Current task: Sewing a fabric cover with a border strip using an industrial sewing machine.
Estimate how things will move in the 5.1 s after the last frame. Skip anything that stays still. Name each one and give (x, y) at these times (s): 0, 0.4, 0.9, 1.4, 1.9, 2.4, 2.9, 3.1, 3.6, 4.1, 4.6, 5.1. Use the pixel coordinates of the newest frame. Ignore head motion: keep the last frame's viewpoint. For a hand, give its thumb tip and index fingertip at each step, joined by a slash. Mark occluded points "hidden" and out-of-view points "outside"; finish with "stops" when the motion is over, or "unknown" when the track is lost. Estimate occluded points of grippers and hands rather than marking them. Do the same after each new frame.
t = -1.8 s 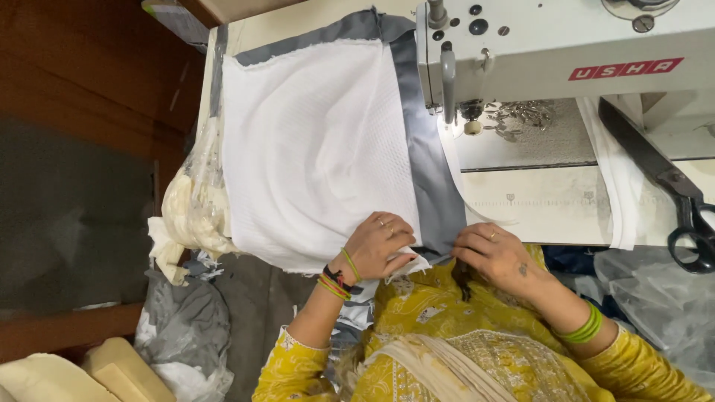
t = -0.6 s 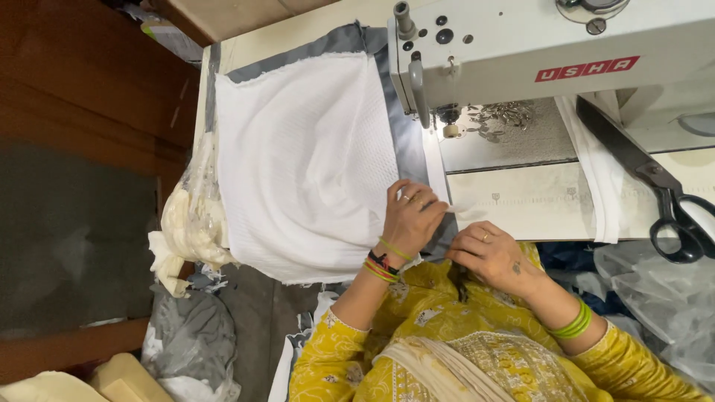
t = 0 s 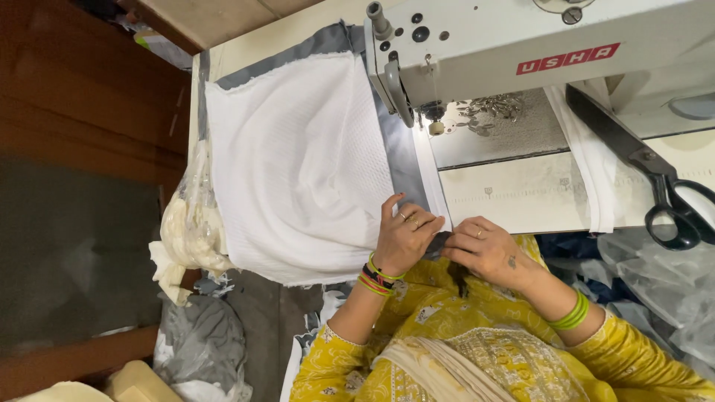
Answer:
white fabric cover with grey border and white edge strip: (313, 165) (309, 167) (302, 166) (299, 160) (298, 153) stops
left hand: (437, 226)/(441, 221) (434, 233)/(440, 223) (418, 237)/(432, 217) (414, 195)/(426, 181) (412, 167)/(425, 151) (412, 185)/(402, 171) (415, 164)/(407, 158) (420, 176)/(422, 171) (425, 190)/(428, 182) (426, 192)/(429, 183) (423, 194)/(426, 182) (416, 180)/(417, 162)
right hand: (459, 260)/(447, 251) (460, 263)/(446, 253) (499, 225)/(495, 217) (498, 222)/(494, 215) (493, 220)/(489, 213) (451, 214)/(445, 201) (411, 210)/(402, 181) (403, 247)/(399, 233) (448, 154)/(447, 127) (437, 151)/(434, 146) (432, 175)/(421, 169) (436, 191)/(424, 176)

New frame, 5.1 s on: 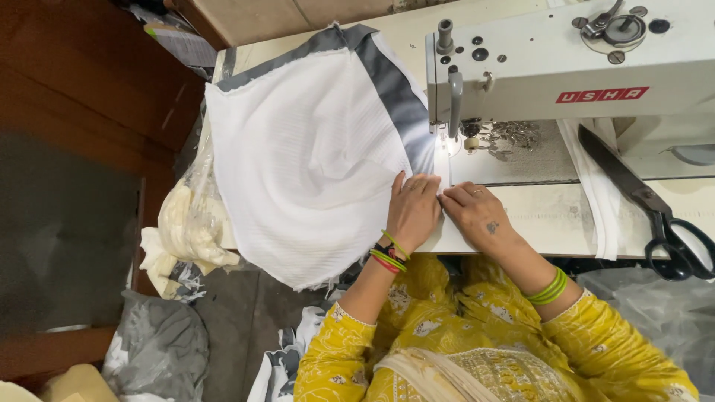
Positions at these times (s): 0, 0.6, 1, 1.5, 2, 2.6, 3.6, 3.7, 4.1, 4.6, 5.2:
left hand: (436, 199)/(438, 182) (440, 210)/(447, 193) (443, 213)/(442, 186) (436, 203)/(444, 187) (432, 185)/(441, 171) (435, 170)/(430, 164) (431, 178)/(437, 174) (435, 169)/(441, 161) (432, 168)/(434, 170) (436, 178)/(439, 172) (431, 175)/(439, 157)
right hand: (454, 212)/(444, 195) (464, 198)/(455, 186) (464, 201)/(449, 183) (463, 197)/(456, 181) (463, 197)/(455, 184) (458, 201)/(445, 181) (462, 189)/(445, 176) (462, 190)/(445, 177) (462, 191)/(446, 176) (462, 191)/(445, 176) (489, 211)/(478, 190)

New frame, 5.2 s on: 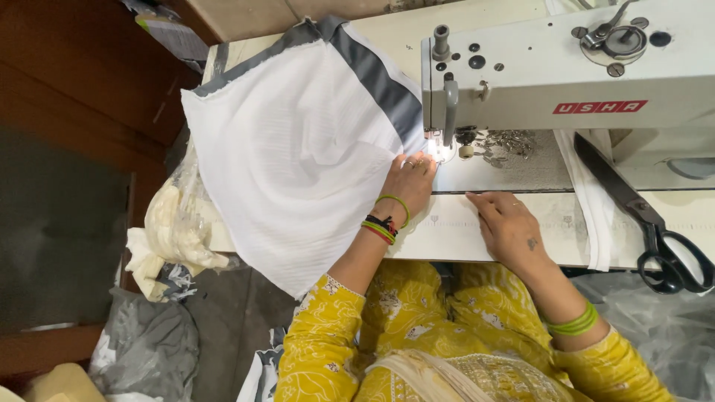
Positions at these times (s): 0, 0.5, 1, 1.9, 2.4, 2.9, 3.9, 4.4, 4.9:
white fabric cover with grey border and white edge strip: (302, 153) (299, 155) (296, 158) (292, 163) (295, 167) (311, 193) (340, 163) (222, 169) (275, 249)
large black tailor's scissors: (639, 209) (639, 211) (635, 227) (450, 233) (466, 245) (648, 190) (650, 183) stops
left hand: (423, 179)/(432, 161) (422, 165)/(429, 153) (418, 164)/(419, 146) (416, 176)/(410, 155) (411, 183)/(408, 161) (430, 290)/(435, 266) (297, 24)/(295, 28) outside unknown
right hand: (480, 216)/(469, 196) (634, 250)/(633, 236) (652, 278)/(675, 264) (496, 241)/(479, 263) (508, 259)/(498, 275) (671, 230)/(678, 223) (439, 261)/(430, 237) (443, 252)/(443, 233) (580, 210)/(588, 201)

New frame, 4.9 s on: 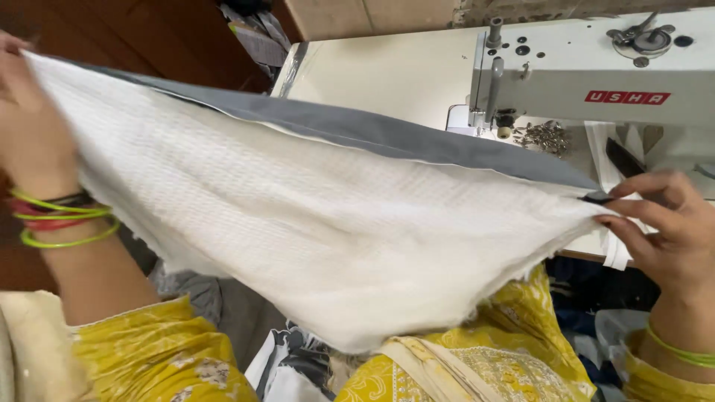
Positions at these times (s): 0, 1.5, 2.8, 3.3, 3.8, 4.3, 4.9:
white fabric cover with grey border and white edge strip: (318, 207) (395, 223) (399, 220) (401, 218) (398, 220) (395, 217) (387, 215)
right hand: (596, 215)/(605, 207) (530, 246)/(525, 236) (516, 212)/(516, 206) (545, 218)/(541, 206) (542, 232)/(550, 226) (516, 223)/(527, 208) (503, 222)/(509, 209)

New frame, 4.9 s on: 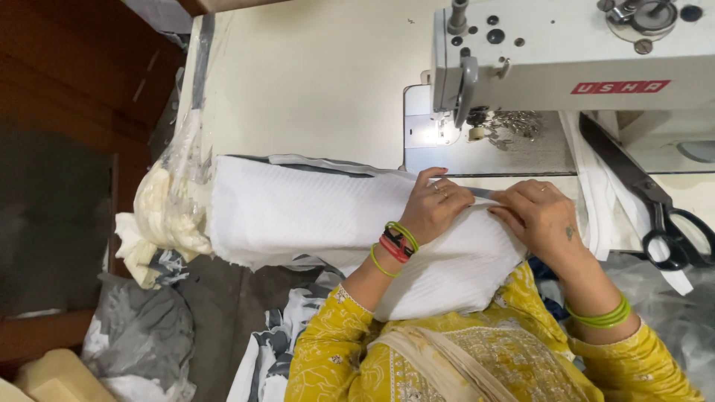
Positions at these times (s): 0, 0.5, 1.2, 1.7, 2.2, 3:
white fabric cover with grey border and white edge strip: (363, 223) (358, 231) (360, 236) (346, 237) (120, 135) (349, 197)
left hand: (469, 203)/(468, 203) (415, 207)/(409, 202) (387, 204)/(384, 198) (282, 205)/(272, 194) (19, 189)/(29, 173) (444, 233)/(445, 221)
right hand: (492, 211)/(497, 196) (498, 213)/(501, 205) (499, 227)/(499, 219) (408, 149)/(409, 135) outside (460, 152)/(446, 147)

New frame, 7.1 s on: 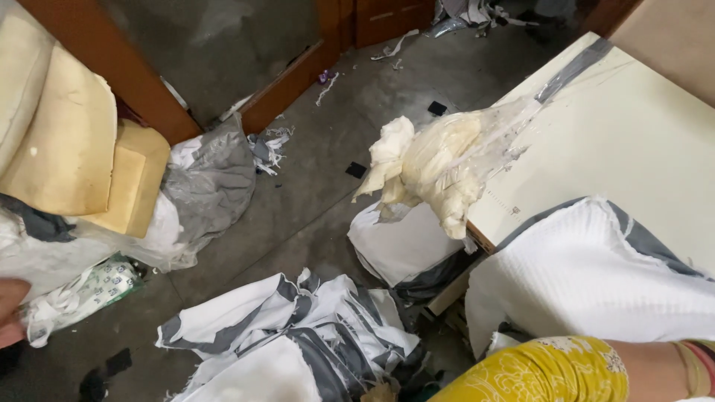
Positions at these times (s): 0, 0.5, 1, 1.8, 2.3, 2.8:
white fabric cover with grey border and white edge strip: (587, 285) (583, 292) (580, 299) (550, 308) (562, 310) (556, 311)

